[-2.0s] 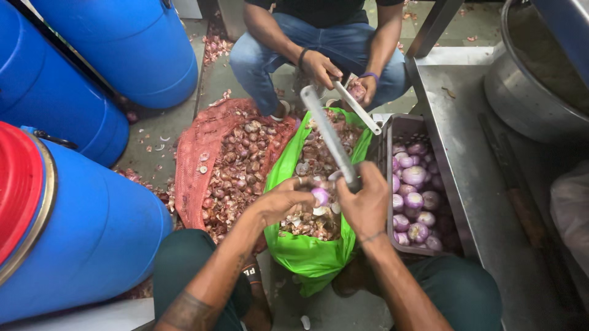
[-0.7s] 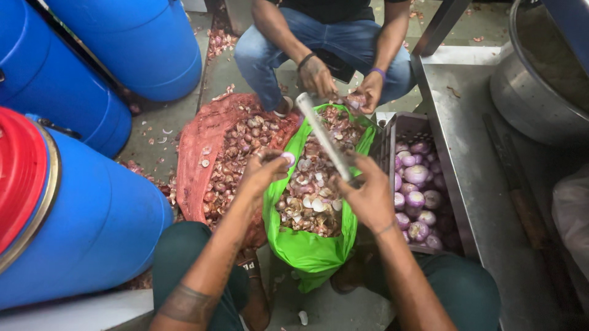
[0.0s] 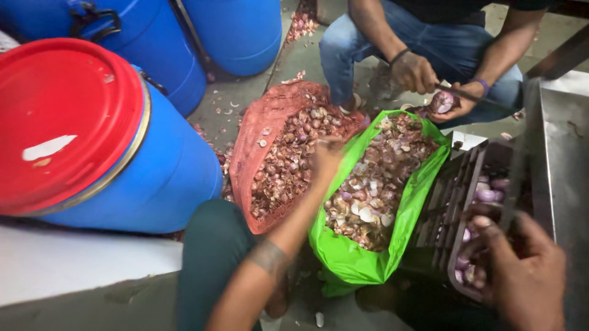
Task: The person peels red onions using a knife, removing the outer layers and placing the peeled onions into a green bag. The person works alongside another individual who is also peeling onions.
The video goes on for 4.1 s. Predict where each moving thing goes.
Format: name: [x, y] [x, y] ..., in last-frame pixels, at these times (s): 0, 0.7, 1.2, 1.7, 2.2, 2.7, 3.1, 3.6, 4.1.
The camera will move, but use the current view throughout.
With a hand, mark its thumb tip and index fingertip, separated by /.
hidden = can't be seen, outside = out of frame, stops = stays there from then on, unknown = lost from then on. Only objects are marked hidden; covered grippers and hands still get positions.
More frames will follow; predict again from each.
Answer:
long steel knife: [512, 198] [413, 188] [406, 200] [394, 191] [389, 188] [388, 186] [376, 182] [396, 169] [394, 179]
pinkish red onion: hidden hidden [335, 137] [390, 219] [387, 220] [387, 213] [384, 211] [369, 182] [384, 203]
left hand: [345, 147]/[343, 142] [292, 173]/[288, 165] [325, 136]/[337, 132] [380, 230]/[395, 205] [378, 229]/[394, 214] [379, 223]/[392, 206] [378, 218]/[387, 201] [367, 197]/[367, 168] [376, 213]/[388, 188]
right hand: [478, 222]/[474, 215] [415, 227]/[421, 229] [421, 223]/[406, 220] [389, 240]/[400, 220] [383, 239]/[402, 224] [382, 234]/[391, 230] [381, 228]/[392, 238] [420, 209]/[407, 220] [385, 225]/[395, 212]

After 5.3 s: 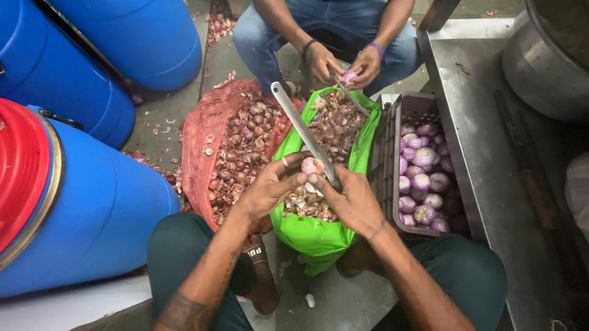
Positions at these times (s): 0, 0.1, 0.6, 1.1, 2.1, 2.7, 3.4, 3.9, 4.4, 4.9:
long steel knife: [310, 143] [311, 143] [303, 144] [328, 128] [337, 155] [336, 163] [379, 126] [394, 130] [372, 143] [369, 152]
pinkish red onion: [312, 167] [312, 168] [313, 167] [296, 150] [319, 169] [306, 160] hidden hidden hidden hidden
left hand: [305, 178]/[316, 156] [306, 179]/[317, 158] [310, 178]/[314, 155] [292, 164]/[290, 142] [313, 175]/[312, 161] [299, 158]/[302, 147] [327, 197]/[329, 177] [232, 147]/[237, 143] [252, 181]/[241, 180] [243, 155]/[227, 152]
right hand: [312, 180]/[319, 177] [314, 181]/[317, 176] [316, 172]/[313, 177] [341, 158]/[348, 163] [318, 175]/[322, 157] [329, 189]/[329, 178] [375, 172]/[380, 156] [384, 164]/[395, 162] [367, 170]/[381, 169] [365, 172]/[375, 179]

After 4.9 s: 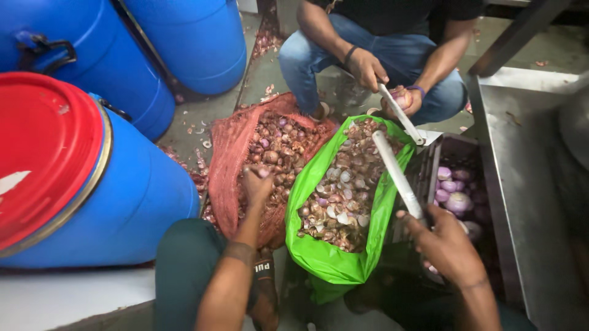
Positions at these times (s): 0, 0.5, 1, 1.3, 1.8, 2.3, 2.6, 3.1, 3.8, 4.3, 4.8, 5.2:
long steel knife: [407, 195] [372, 175] [351, 179] [347, 176] [361, 168] [375, 168] [397, 166] [371, 192] [364, 179] [350, 175] [354, 175] [345, 172]
small red onion: [263, 172] [337, 192] [352, 207] [351, 207] [356, 205] [344, 193] hidden hidden hidden hidden hidden hidden
large orange-skinned red onion: hidden hidden hidden hidden hidden hidden hidden hidden [332, 174] [351, 208] [349, 199] [350, 198]
left hand: [273, 172]/[258, 166] [331, 203]/[343, 180] [345, 217]/[356, 195] [344, 217]/[357, 197] [349, 211]/[361, 191] [348, 206]/[351, 188] [322, 195]/[317, 177] [282, 159]/[279, 150] [321, 179]/[337, 161] [342, 213]/[353, 193] [342, 206]/[352, 185] [344, 204]/[350, 182]
right hand: [400, 215]/[408, 224] [369, 215]/[374, 206] [355, 227]/[370, 212] [350, 224]/[372, 216] [353, 222]/[372, 213] [364, 216]/[385, 212] [385, 205]/[406, 213] [374, 225]/[390, 213] [355, 223]/[367, 216] [348, 228]/[371, 216] [350, 220]/[360, 215] [353, 215]/[354, 213]

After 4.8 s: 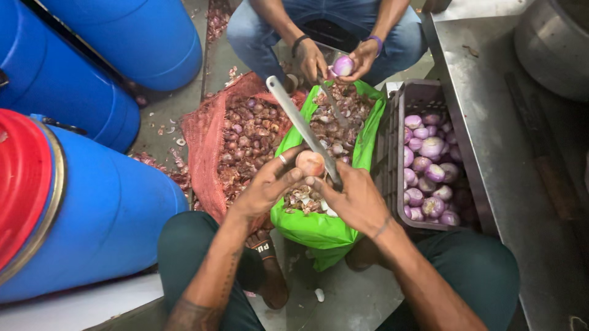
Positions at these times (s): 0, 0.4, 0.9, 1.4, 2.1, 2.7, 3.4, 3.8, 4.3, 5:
large orange-skinned red onion: [309, 164] [311, 163] [285, 146] [298, 157] [309, 169] [313, 172] [314, 167] [313, 164] [309, 166] [303, 160]
left hand: [301, 172]/[311, 149] [304, 169]/[310, 146] [281, 152]/[279, 135] [288, 164]/[301, 140] [302, 181]/[312, 153] [304, 183]/[317, 155] [305, 180]/[316, 153] [307, 174]/[314, 147] [299, 167]/[307, 150] [302, 173]/[304, 145]
right hand: [312, 184]/[323, 177] [315, 179]/[318, 176] [336, 157]/[336, 177] [324, 171]/[331, 169] [309, 191]/[324, 184] [308, 192]/[327, 172] [311, 186]/[327, 198] [315, 178]/[322, 190] [323, 166]/[328, 184] [319, 175]/[339, 167]

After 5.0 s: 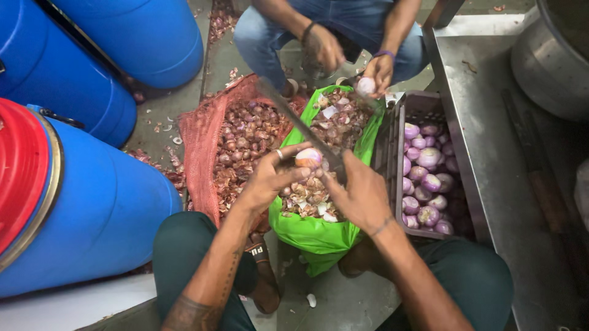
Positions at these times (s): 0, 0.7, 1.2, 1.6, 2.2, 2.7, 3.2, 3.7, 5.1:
long steel knife: [310, 136] [313, 133] [336, 133] [333, 139] [316, 146] [311, 134] [337, 126] [357, 114] [410, 125]
large orange-skinned red onion: [308, 159] [306, 147] [322, 166] [323, 176] [308, 177] [304, 173] [318, 184] [320, 205] hidden
left hand: [307, 172]/[309, 145] [303, 156]/[305, 137] [320, 183]/[321, 152] [327, 193]/[326, 164] [307, 187]/[306, 161] [303, 180]/[299, 158] [314, 192]/[314, 161] [317, 212]/[317, 194] [206, 144]/[210, 135]
right hand: [324, 175]/[344, 168] [325, 165]/[341, 174] [337, 174]/[335, 158] [336, 177]/[335, 157] [320, 180]/[313, 165] [314, 182]/[317, 155] [333, 182]/[327, 162] [344, 168]/[345, 146] [409, 170]/[422, 158]

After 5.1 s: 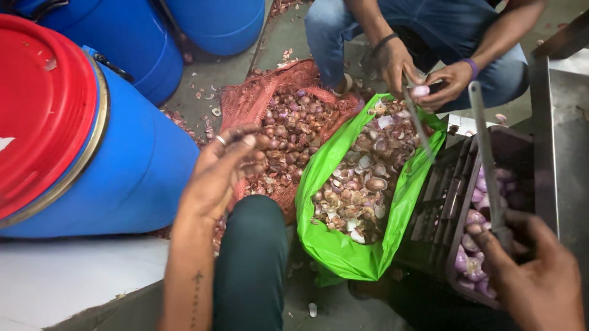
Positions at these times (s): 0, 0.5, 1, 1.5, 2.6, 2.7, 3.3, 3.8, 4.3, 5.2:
long steel knife: [491, 184] [455, 195] [451, 190] [448, 196] [397, 205] [383, 212] [422, 166] [407, 168] [382, 169] [408, 167]
left hand: [248, 144]/[254, 133] [271, 150]/[270, 146] [256, 162]/[243, 151] [264, 161]/[251, 149] [277, 134]/[273, 126] [266, 130]/[257, 121] [396, 209]/[409, 184] [390, 213]/[403, 192] [388, 204]/[397, 184] [388, 210]/[400, 185]
right hand: [476, 238]/[494, 227] [465, 250]/[473, 227] [452, 235]/[463, 224] [450, 236]/[459, 226] [411, 234]/[421, 235] [398, 234]/[408, 237] [411, 218]/[410, 204] [401, 216]/[395, 201] [395, 209]/[385, 216] [407, 216]/[408, 201]

